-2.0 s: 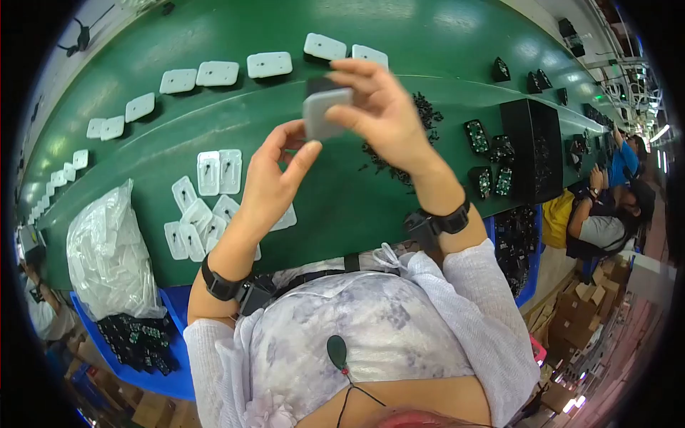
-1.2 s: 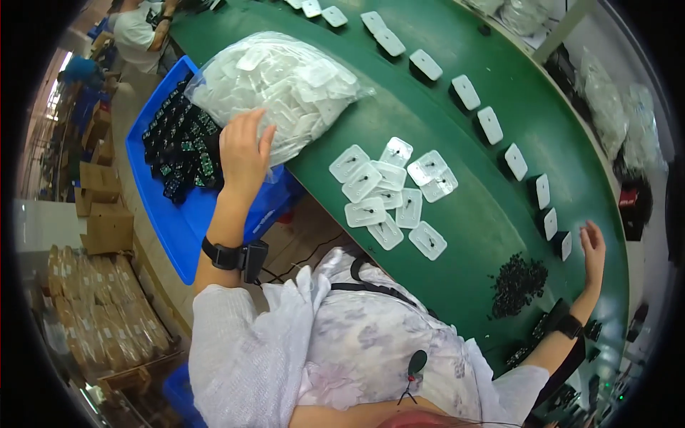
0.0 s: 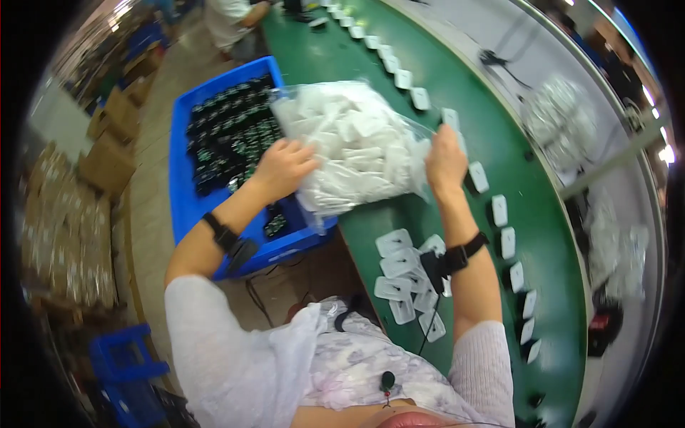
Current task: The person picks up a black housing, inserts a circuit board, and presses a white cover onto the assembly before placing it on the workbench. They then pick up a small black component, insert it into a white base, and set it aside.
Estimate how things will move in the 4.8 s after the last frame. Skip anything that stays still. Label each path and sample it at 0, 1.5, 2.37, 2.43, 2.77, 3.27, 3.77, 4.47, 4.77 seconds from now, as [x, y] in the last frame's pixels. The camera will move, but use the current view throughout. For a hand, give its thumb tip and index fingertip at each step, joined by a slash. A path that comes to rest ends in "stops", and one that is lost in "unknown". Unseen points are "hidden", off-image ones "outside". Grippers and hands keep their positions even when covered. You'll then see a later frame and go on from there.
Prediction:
left hand: [305, 168]/[310, 164] [342, 238]/[357, 237] [363, 213]/[367, 212] [362, 211]/[366, 209] [431, 286]/[450, 261] unknown
right hand: [439, 137]/[439, 134] [532, 161]/[531, 133] [564, 336]/[571, 324] [590, 362]/[600, 353] [562, 361]/[574, 350] [499, 396]/[511, 389] [513, 417]/[521, 414] [495, 400]/[508, 399] [480, 391]/[487, 389]

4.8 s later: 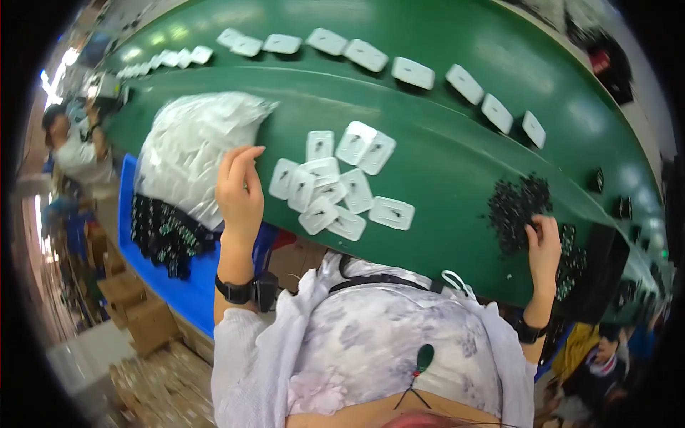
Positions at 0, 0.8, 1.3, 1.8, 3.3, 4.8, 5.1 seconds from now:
white plastic cover: hidden hidden [262, 164] [396, 221] [431, 192] [416, 166] [411, 167]
left hand: [244, 163]/[254, 151] [202, 140]/[195, 144] [246, 171]/[246, 158] [388, 225]/[397, 199] [431, 185]/[430, 180] [395, 182]/[404, 172] [398, 185]/[398, 175]
right hand: [529, 226]/[535, 219] [547, 218]/[551, 223] [538, 206]/[540, 212] [436, 209]/[445, 212] [448, 174]/[453, 173] [416, 179]/[427, 182] [403, 180]/[417, 179]

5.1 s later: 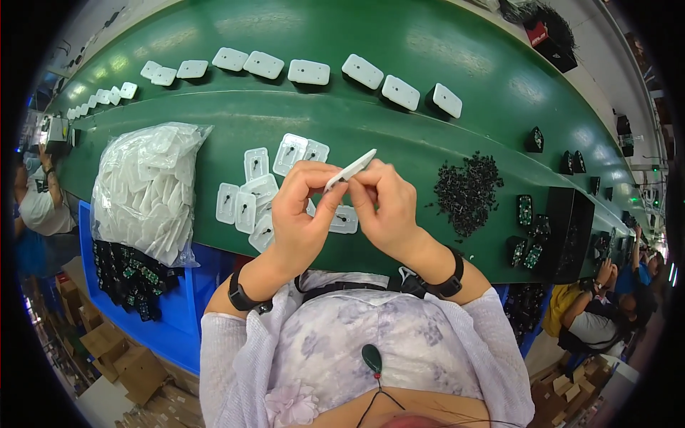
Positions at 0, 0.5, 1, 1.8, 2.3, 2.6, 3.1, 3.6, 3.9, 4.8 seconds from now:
white plastic cover: [351, 169] [373, 191] [402, 183] [373, 154] [373, 159] [376, 159] [383, 158] [391, 158] [455, 131] [468, 110]
black housing with circuit board: [534, 139] [534, 139] [534, 139] [434, 143] [405, 151] [372, 160] [369, 158] [383, 146] [449, 115] [463, 117]
small black pin: [356, 179] [372, 179] [387, 179] [368, 151] [374, 158] hidden hidden hidden hidden hidden
left hand: [341, 189]/[339, 180] [354, 197]/[352, 190] [363, 161]/[376, 158] [364, 175]/[368, 138] [346, 165]/[367, 135] [327, 169]/[360, 144] [343, 178]/[361, 148] [383, 174]/[373, 165] [326, 181]/[322, 157] [215, 201]/[207, 170]
right hand: [345, 183]/[359, 180] [369, 202]/[378, 184] [420, 183]/[424, 164] [431, 151]/[427, 130] [410, 163]/[408, 138] [381, 169]/[375, 147] [380, 170]/[374, 146] [395, 163]/[396, 134] [458, 129]/[458, 105] [465, 104]/[465, 92]

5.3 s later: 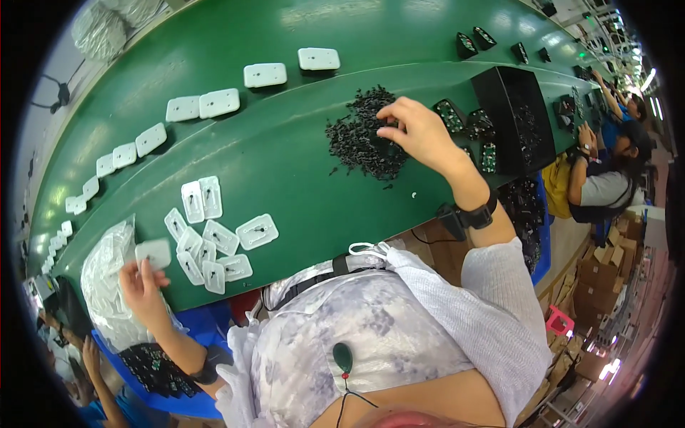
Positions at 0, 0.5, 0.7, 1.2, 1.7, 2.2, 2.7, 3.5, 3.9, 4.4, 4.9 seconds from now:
white plastic cover: [153, 255] [231, 196] [235, 195] [276, 171] [277, 165] [273, 168] hidden hidden hidden [261, 158] [327, 63]
black housing with circuit board: [448, 116] [448, 116] [448, 116] [449, 110] [449, 104] [288, 134] [262, 173] [263, 174] [267, 169] [256, 147] [320, 51]
left hand: [148, 259]/[145, 261] [219, 199]/[219, 193] [223, 195]/[225, 186] [269, 152]/[268, 146] [278, 186]/[265, 147] [269, 186]/[262, 152] [245, 190]/[252, 154] [252, 201]/[262, 161] [262, 188]/[262, 154] [280, 160]/[283, 164] [228, 184]/[211, 171]
right hand: [383, 129]/[385, 116] [375, 135]/[379, 129] [377, 132]/[380, 126] [373, 75]/[379, 65] [441, 108]/[453, 95] [298, 145]/[284, 111] [281, 174]/[268, 155] [285, 178]/[271, 162] [281, 165]/[270, 149] [275, 144]/[274, 118] [348, 52]/[339, 31]

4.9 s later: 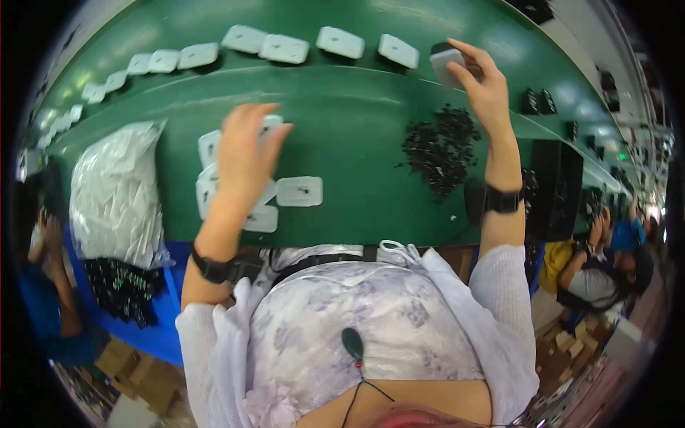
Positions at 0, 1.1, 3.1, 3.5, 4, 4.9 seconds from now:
white plastic cover: [448, 67] [399, 52] stops
black housing with circuit board: [442, 52] [406, 66] [406, 66] [406, 66] [406, 66] hidden
white plastic cover: [300, 192] hidden [353, 153] [347, 154] [358, 153] hidden
black housing with circuit board: [500, 204] [500, 204] [500, 204] [451, 150] [384, 129] [361, 153]
pile of small black pins: [440, 150] [431, 151] [456, 150] stops
left hand: [286, 129]/[274, 109] [402, 164]/[401, 111] [331, 165]/[351, 138] [314, 165]/[333, 136] [333, 162]/[348, 130] [314, 166]/[349, 142]
right hand: [453, 64]/[453, 41] [442, 131]/[435, 107] [486, 207]/[512, 187] [427, 156]/[447, 131] [395, 146]/[393, 116] [375, 166]/[362, 139]

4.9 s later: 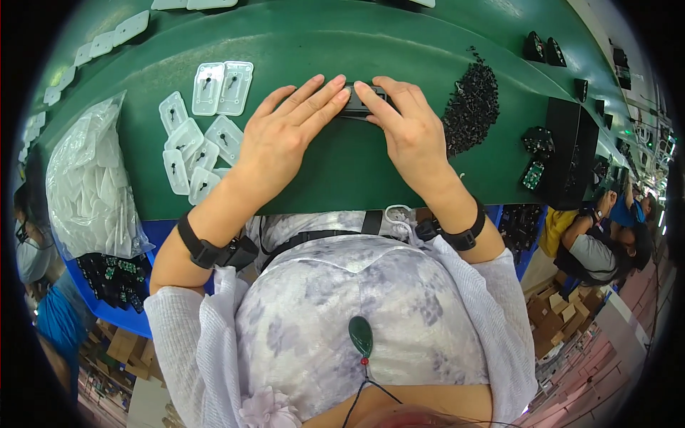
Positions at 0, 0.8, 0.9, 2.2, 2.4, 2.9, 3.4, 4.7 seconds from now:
white plastic cover: hidden hidden hidden [343, 105] [346, 99] [354, 82] [363, 64] outside
black housing with circuit board: [361, 102] [357, 100] [357, 101] [358, 92] [358, 95] [358, 95] [349, 50] [426, 1]
left hand: [301, 119]/[345, 89] [300, 122]/[346, 89] [301, 123]/[345, 89] [304, 95]/[344, 72] [304, 103]/[343, 79] [319, 122]/[345, 88] [347, 84]/[339, 71] [211, 85]/[193, 58]
right hand: [377, 116]/[361, 85] [367, 118]/[360, 86] [366, 119]/[359, 87] [374, 96]/[373, 71] [371, 99]/[368, 76] [374, 101]/[363, 81] [385, 66]/[379, 41] outside

